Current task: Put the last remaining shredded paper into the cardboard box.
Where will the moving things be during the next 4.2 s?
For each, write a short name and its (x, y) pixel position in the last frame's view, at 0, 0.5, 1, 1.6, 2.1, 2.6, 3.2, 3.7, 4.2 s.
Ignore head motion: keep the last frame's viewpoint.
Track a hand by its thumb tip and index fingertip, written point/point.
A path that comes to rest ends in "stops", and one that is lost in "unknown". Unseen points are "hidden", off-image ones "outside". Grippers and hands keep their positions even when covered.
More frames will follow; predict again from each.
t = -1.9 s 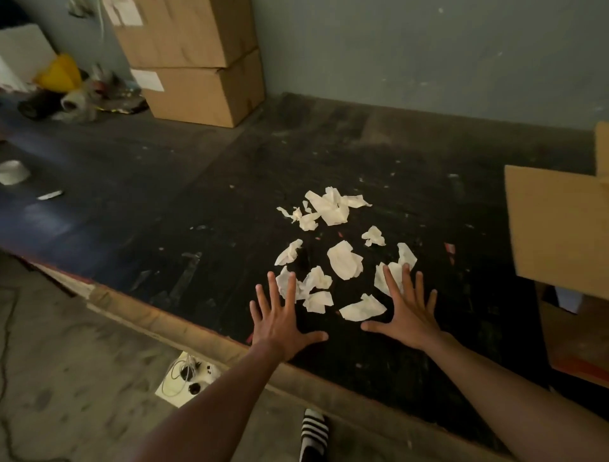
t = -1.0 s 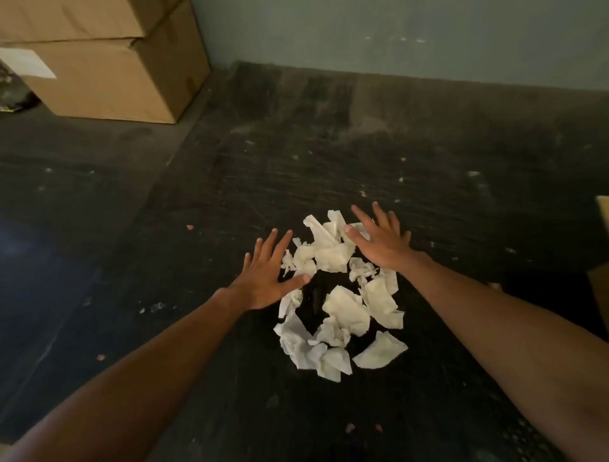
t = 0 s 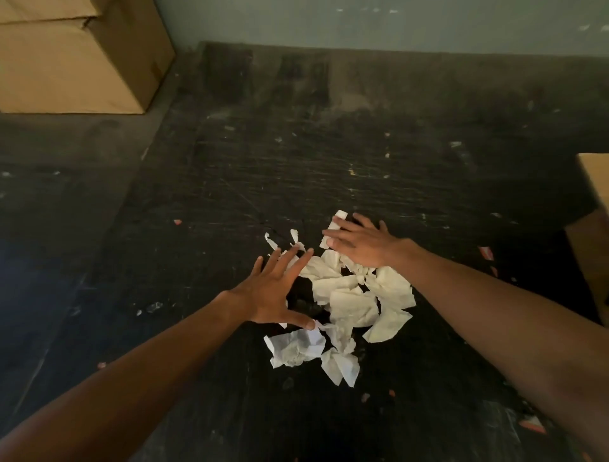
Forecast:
white shredded paper scraps: (341, 303) (338, 302) (329, 257) (324, 251) (325, 255) (333, 251) (320, 258) (316, 243) (339, 245)
left hand: (312, 327)/(312, 249) (318, 405)/(318, 301) (325, 315)/(320, 231) (315, 267)/(313, 243) (302, 272)/(303, 246) (349, 274)/(341, 253) (367, 328)/(367, 297) (345, 320)/(356, 299) (291, 256)/(269, 229)
right hand: (328, 240)/(323, 232) (387, 362)/(386, 270) (357, 298)/(340, 223) (339, 261)/(338, 244) (348, 264)/(342, 246) (339, 205)/(330, 167) (305, 259)/(301, 206) (326, 242)/(307, 231) (354, 250)/(346, 234)

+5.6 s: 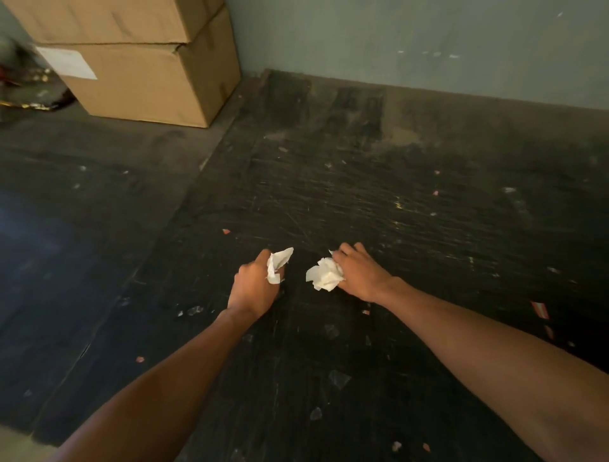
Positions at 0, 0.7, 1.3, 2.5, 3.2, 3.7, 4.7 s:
white shredded paper scraps: (324, 273) (393, 248) outside outside outside outside outside
left hand: (280, 268)/(273, 259) (304, 254)/(297, 250) (574, 290)/(555, 284) outside outside outside outside
right hand: (337, 280)/(330, 252) (393, 262)/(402, 235) outside outside outside outside outside

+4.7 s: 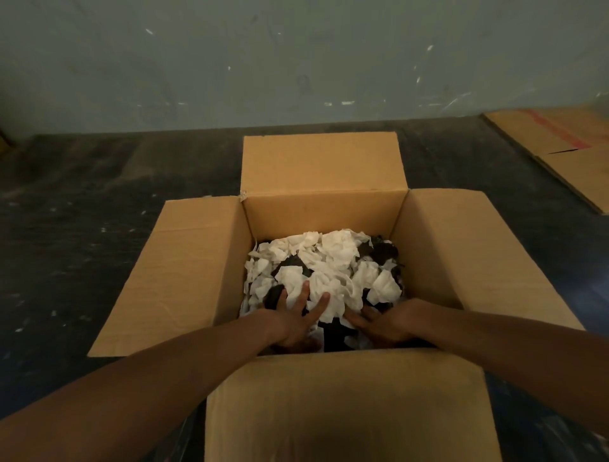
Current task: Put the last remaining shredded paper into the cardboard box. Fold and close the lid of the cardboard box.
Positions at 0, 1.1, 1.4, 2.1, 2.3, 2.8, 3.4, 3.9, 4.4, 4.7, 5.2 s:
white shredded paper scraps: (324, 276) (316, 274) (321, 273) (316, 295) stops
cardboard box with red print: (333, 300) (333, 300) (333, 300) (333, 300) (333, 300) (333, 310) (332, 322) (332, 310) (326, 314) (327, 327) (337, 317)
left hand: (312, 338)/(324, 295) (309, 278)/(294, 256) (311, 272)/(296, 250) (241, 281)/(232, 225) (241, 286)/(226, 234) (243, 286)/(228, 237) (244, 287)/(227, 237) (205, 285)/(191, 274) (113, 272)/(110, 257) (267, 306)/(259, 252) (232, 354)/(261, 320)
right hand: (357, 339)/(345, 308) (320, 275)/(326, 249) (321, 271)/(326, 247) (384, 249)/(395, 212) (427, 269)/(446, 229) (475, 295)/(560, 338) (435, 312)/(443, 270) (343, 337)/(365, 290) (342, 331)/(356, 293) (341, 338)/(356, 296) (392, 366)/(383, 322)

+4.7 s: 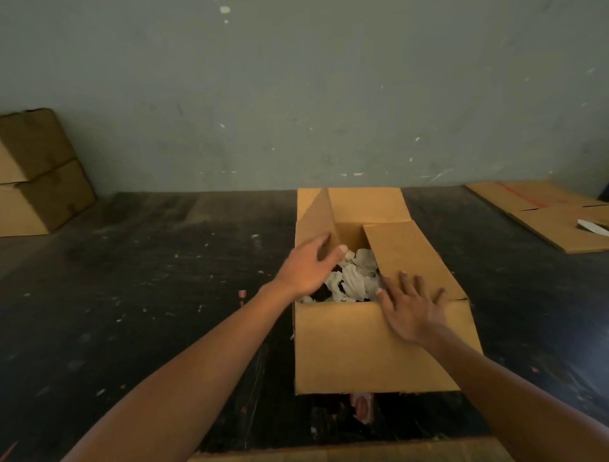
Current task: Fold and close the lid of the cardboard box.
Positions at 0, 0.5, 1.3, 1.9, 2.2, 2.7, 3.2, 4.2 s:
cardboard box with red print: (366, 295) (370, 296) (370, 288) (364, 284) (366, 283) (361, 283) (361, 291) (327, 295)
left hand: (346, 246)/(333, 231) (307, 305)/(326, 283) (324, 284)/(319, 280) (309, 260)/(295, 246) (306, 249)/(295, 249) (305, 250)/(293, 247) (306, 249)/(295, 228) (273, 258)/(261, 248)
right hand: (379, 289)/(385, 273) (412, 304)/(403, 285) (464, 280)/(455, 287) (422, 260)/(437, 253) (402, 234)/(414, 233) (419, 187)/(409, 202) (420, 239)/(411, 233) (369, 254)/(377, 240)

